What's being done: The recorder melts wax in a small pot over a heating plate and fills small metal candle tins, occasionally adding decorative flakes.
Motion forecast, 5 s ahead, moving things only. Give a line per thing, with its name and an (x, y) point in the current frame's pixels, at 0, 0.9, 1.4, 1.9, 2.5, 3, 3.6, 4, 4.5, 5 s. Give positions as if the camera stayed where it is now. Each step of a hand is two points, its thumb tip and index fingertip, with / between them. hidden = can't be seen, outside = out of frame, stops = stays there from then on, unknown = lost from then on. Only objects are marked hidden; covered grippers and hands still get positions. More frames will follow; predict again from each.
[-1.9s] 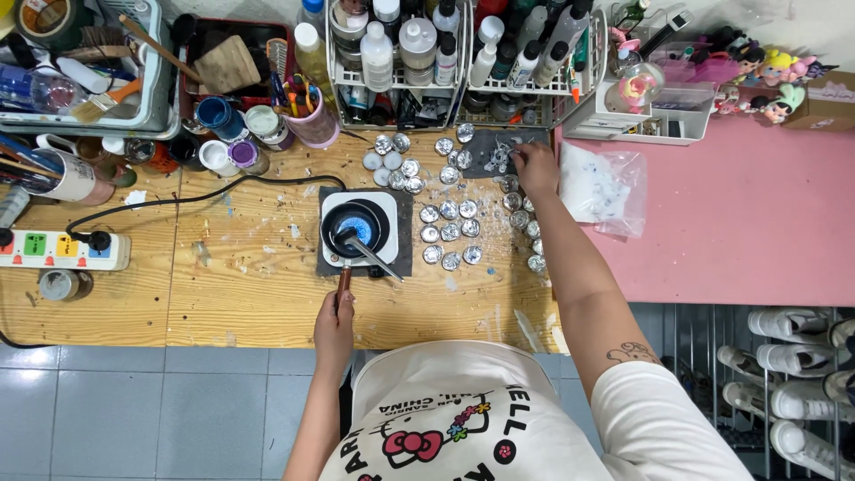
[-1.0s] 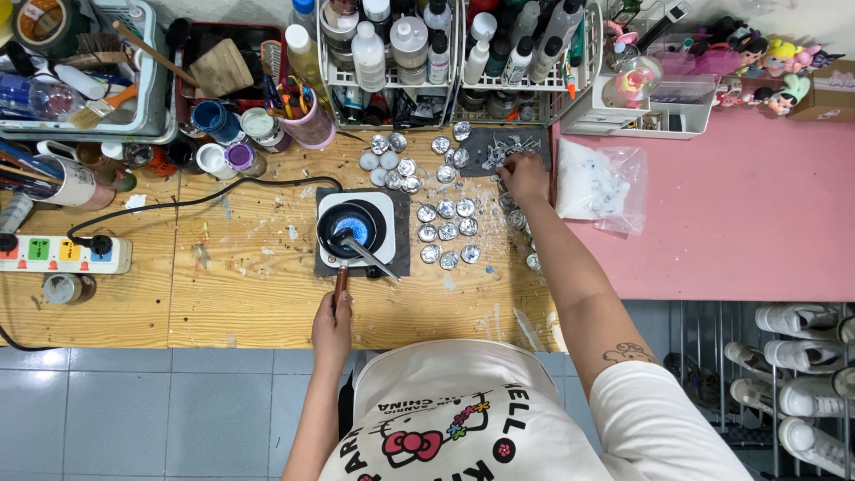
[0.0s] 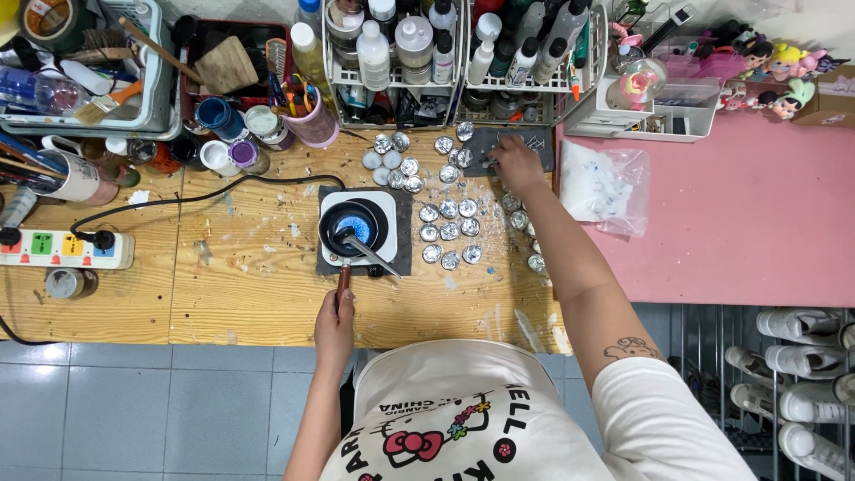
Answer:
small candle wick with metal base: (492, 162) (469, 202) (432, 253) (432, 254) hidden hidden hidden hidden hidden hidden
right hand: (496, 165)/(493, 158) (473, 209)/(475, 203) (437, 257)/(438, 253) (441, 259)/(442, 253) (458, 283)/(460, 276) (455, 296)/(451, 271) (455, 290)/(451, 268) (469, 288)/(469, 264) (458, 286)/(454, 263) (476, 283)/(476, 263)

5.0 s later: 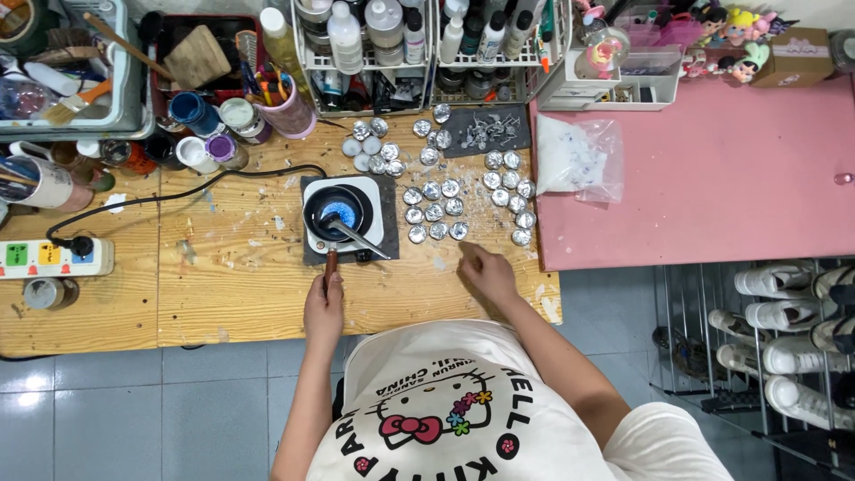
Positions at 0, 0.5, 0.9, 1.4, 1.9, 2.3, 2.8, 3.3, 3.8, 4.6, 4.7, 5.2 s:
small metal candle tin: (501, 196) (501, 196) (500, 197) (461, 248) (419, 251) stops
small metal candle tin: (492, 179) (492, 179) (492, 179) (492, 179) (492, 179) (492, 177) (489, 202) (442, 248) stops
small metal candle tin: (510, 179) (510, 179) (510, 179) (510, 179) (510, 179) (510, 179) (510, 179) (510, 179) (510, 179) (489, 203) (477, 228) (462, 250)
right hand: (463, 262)/(461, 243) (510, 216)/(517, 202) (500, 209)/(503, 205) (464, 261)/(464, 257) (425, 266)/(424, 263) (495, 199)/(497, 181) (494, 219)/(493, 213) (450, 265)/(449, 262) (513, 200)/(515, 188) (490, 219)/(492, 216) (477, 244)/(478, 241) (460, 263)/(468, 248)

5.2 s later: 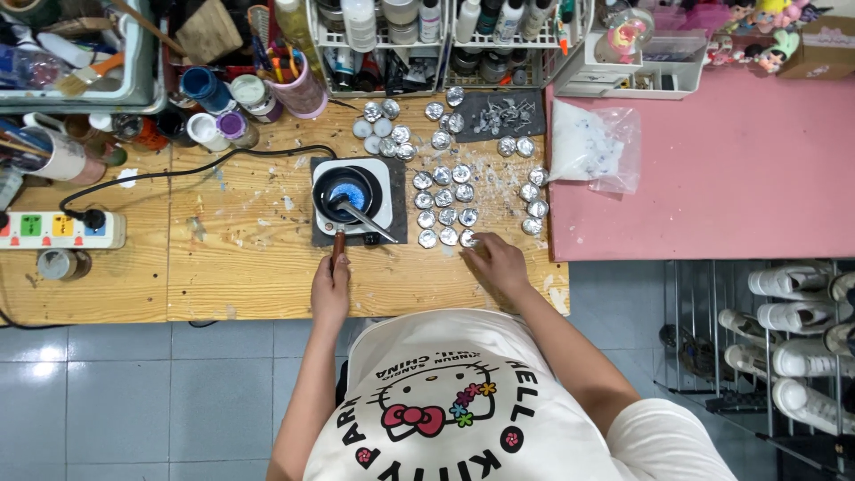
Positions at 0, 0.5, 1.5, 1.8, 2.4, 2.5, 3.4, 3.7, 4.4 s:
small black pot with wooden handle: (346, 194) (346, 195) (386, 210) (385, 209) (388, 213) (390, 213) (391, 215) (383, 215) (353, 208)
metal spoon: (366, 220) (366, 220) (409, 220) (408, 223) (415, 218) (422, 217) (432, 214) (446, 214) (463, 225)
left hand: (342, 258)/(347, 263) (344, 261)/(349, 267) (376, 276)/(373, 275) (376, 275)/(375, 276) (378, 280)/(376, 277) (380, 279)/(378, 278) (382, 279)/(378, 279) (375, 280)/(372, 280) (352, 274)/(351, 275)
right hand: (466, 253)/(475, 238) (403, 263)/(397, 223) (426, 226)/(418, 215) (421, 234)/(415, 225) (441, 216)/(435, 211) (452, 213)/(444, 209) (469, 202)/(458, 203) (492, 200)/(482, 203) (491, 217)/(484, 218)

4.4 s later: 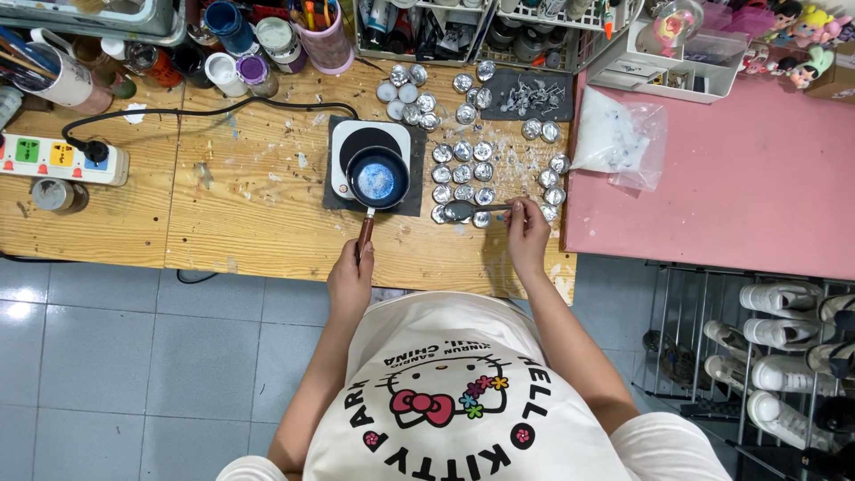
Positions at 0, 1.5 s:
small black pot with wooden handle: (377, 178) (427, 195)
metal spoon: (484, 208) (457, 203)
left hand: (369, 245)/(366, 246) (405, 258)/(400, 260)
right hand: (516, 203)/(507, 203) (489, 202)/(481, 197)

